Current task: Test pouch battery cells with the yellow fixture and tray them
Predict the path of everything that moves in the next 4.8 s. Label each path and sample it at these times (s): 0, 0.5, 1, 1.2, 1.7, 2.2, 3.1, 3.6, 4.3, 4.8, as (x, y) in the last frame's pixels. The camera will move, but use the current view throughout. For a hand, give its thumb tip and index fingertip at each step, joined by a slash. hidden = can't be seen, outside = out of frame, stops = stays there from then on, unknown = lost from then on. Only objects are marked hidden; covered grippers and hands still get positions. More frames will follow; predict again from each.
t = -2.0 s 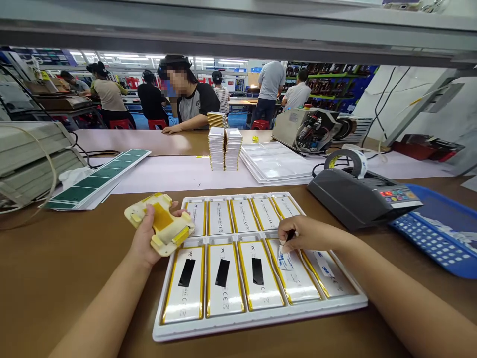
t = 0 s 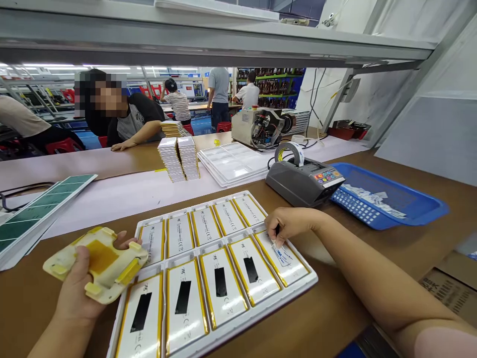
yellow plastic fixture: (95, 263) (96, 263) (95, 260) (96, 259) (90, 264) (100, 265) (110, 280) (106, 302) (117, 292) (119, 289)
pouch cell with black tape: (283, 258) (283, 258) (283, 258) (283, 258) (283, 258) (283, 258) (258, 244) (105, 285) (115, 277) (118, 275)
white and blue tape backing strips: (282, 255) (281, 251) (361, 232) (383, 149) hidden hidden hidden hidden hidden hidden
thin black pick tool: (277, 230) (278, 227) (285, 226) (288, 226) (296, 225) hidden hidden hidden hidden hidden
left hand: (89, 246)/(115, 229) (89, 247)/(112, 230) (90, 246)/(112, 230) (92, 247)/(110, 231) (91, 249)/(108, 230) (99, 251)/(115, 240) (79, 267)/(126, 248) (67, 273)/(120, 253) (74, 264)/(130, 248) (76, 265)/(131, 247)
right hand: (277, 249)/(274, 244) (277, 247)/(275, 241) (343, 216)/(333, 216) (393, 150)/(368, 162) (303, 218)/(304, 222) (293, 238)/(291, 240) (254, 242)/(265, 237) (137, 255)/(152, 253) (255, 204)/(253, 206) (249, 201)/(251, 201)

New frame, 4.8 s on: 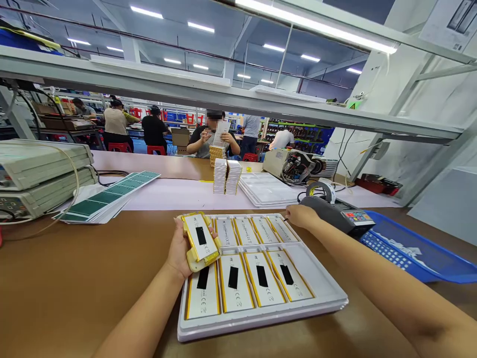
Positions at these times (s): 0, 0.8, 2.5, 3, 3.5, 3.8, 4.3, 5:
yellow plastic fixture: (200, 246) (199, 249) hidden (179, 225) (170, 230) (170, 230) (173, 230) (215, 235)
white pouch cell with yellow edges: (283, 230) hidden hidden hidden hidden hidden hidden (163, 236)
thin black pick tool: hidden hidden (285, 244) (291, 234) (294, 230) (302, 232) (299, 238) (307, 247)
white compartment tray: (256, 261) (256, 261) (256, 261) (256, 261) (256, 261) (265, 253) (267, 256) (267, 256)

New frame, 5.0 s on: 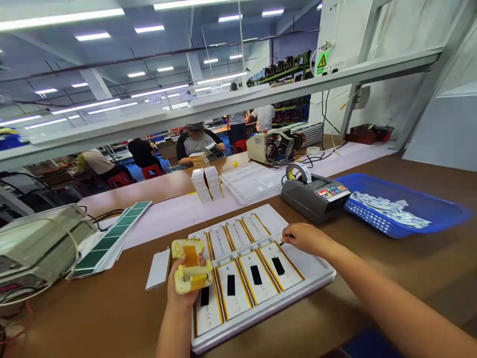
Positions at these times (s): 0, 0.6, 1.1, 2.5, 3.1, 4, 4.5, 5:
yellow plastic fixture: (190, 266) (194, 265) (192, 271) (192, 281) (190, 281) (170, 267) (161, 262) (162, 264)
pouch cell with black tape: (280, 266) (280, 266) (253, 245) (186, 273) hidden hidden hidden hidden
white pouch cell with yellow edges: (256, 227) (256, 227) (256, 227) (237, 223) (189, 272) hidden hidden hidden
thin black pick tool: (283, 243) hidden hidden hidden (253, 257) hidden hidden hidden
left hand: (189, 258)/(194, 250) (179, 256)/(196, 246) (176, 260)/(198, 253) (171, 263)/(193, 256) (170, 268)/(190, 254) unknown
right hand: (282, 237)/(285, 241) (284, 245)/(290, 255) (257, 237)/(263, 243) (235, 220)/(234, 225) (252, 250)/(254, 253) (262, 265)/(269, 275) (260, 270)/(267, 278) (260, 276)/(270, 283)

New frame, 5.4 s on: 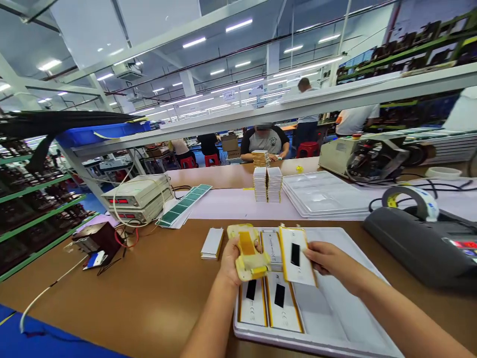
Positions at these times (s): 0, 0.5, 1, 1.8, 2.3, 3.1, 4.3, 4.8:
yellow plastic fixture: (248, 251) (247, 251) (239, 250) (242, 256) (240, 254) (234, 247) (232, 241) (233, 248)
pouch cell with black tape: (297, 256) (249, 243) (239, 243) hidden hidden hidden hidden hidden
white pouch cell with yellow edges: (294, 246) (294, 246) (294, 246) (244, 245) (242, 245) (237, 240) (211, 247) (211, 247)
thin black pick tool: hidden (295, 234) (305, 243) (299, 265) (294, 282) hidden hidden hidden
left hand: (239, 236)/(254, 237) (233, 231)/(252, 230) (222, 234)/(242, 230) (222, 238)/(247, 233) (233, 240)/(244, 233) (230, 237)/(234, 230) (233, 242)/(224, 228) unknown
right hand: (300, 251)/(308, 259) (298, 230)/(301, 235) (305, 237)/(308, 241) (245, 242)/(244, 244) (301, 276)/(300, 280) (279, 284)/(282, 294) unknown

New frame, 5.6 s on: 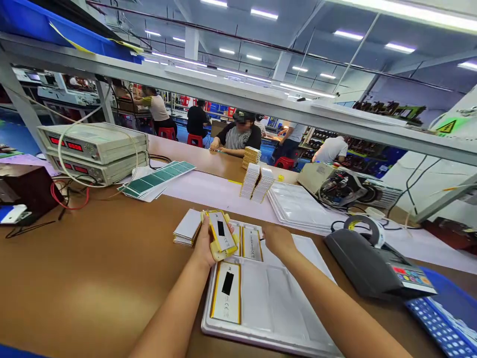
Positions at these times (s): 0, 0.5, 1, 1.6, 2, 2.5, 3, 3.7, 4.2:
yellow plastic fixture: (221, 239) (221, 241) (223, 243) (223, 242) (192, 207) (194, 217) (195, 218) (200, 211) (221, 233)
white pouch cell with yellow edges: (252, 243) (252, 243) (238, 222) (223, 234) (197, 202) hidden hidden hidden (188, 221)
thin black pick tool: (262, 238) (264, 244) (260, 256) (255, 276) (250, 286) (254, 286) (256, 288) (249, 283) (249, 282)
left hand: (206, 215)/(225, 218) (208, 216)/(225, 221) (210, 219)/(232, 221) (219, 228)/(229, 222) (201, 199)/(199, 195) (199, 224)/(193, 201) (207, 208)/(192, 195) (202, 217)/(195, 207) (218, 225)/(223, 227)
right hand: (268, 236)/(264, 236) (261, 236)/(263, 241) (242, 220)/(239, 223) (261, 264)/(261, 274) (259, 272)/(254, 279) (261, 273)/(256, 281) (262, 275)/(258, 284) (259, 277)/(253, 283) (259, 277)/(253, 283)

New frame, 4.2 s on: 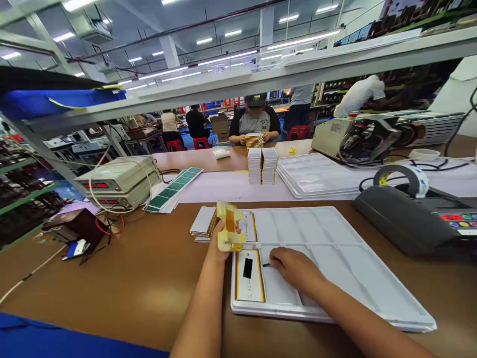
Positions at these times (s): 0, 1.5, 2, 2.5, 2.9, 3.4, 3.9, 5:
yellow plastic fixture: (230, 227) (234, 240) (223, 232) (225, 235) (233, 237) (225, 234) (205, 223) (203, 204)
pouch cell with black tape: (248, 274) (233, 231) (222, 226) (224, 227) hidden hidden hidden hidden
white pouch cell with yellow edges: (248, 227) (248, 227) (248, 227) (246, 225) (229, 224) (224, 226) (211, 216) hidden
thin black pick tool: (267, 265) hidden (257, 224) (270, 227) (281, 230) (296, 234) (310, 233) (309, 239)
left hand: (225, 220)/(231, 220) (218, 220)/(234, 214) (208, 217)/(225, 212) (206, 219)/(227, 213) (211, 220)/(229, 212) (215, 221)/(227, 212) (210, 212)/(210, 208) (208, 211)/(200, 201)
right hand: (275, 259)/(272, 265) (238, 223)/(243, 226) (261, 222)/(260, 223) (249, 220)/(252, 221) (235, 218)/(235, 220) (297, 232)/(307, 242) (312, 234)/(312, 240) (317, 241)/(308, 243)

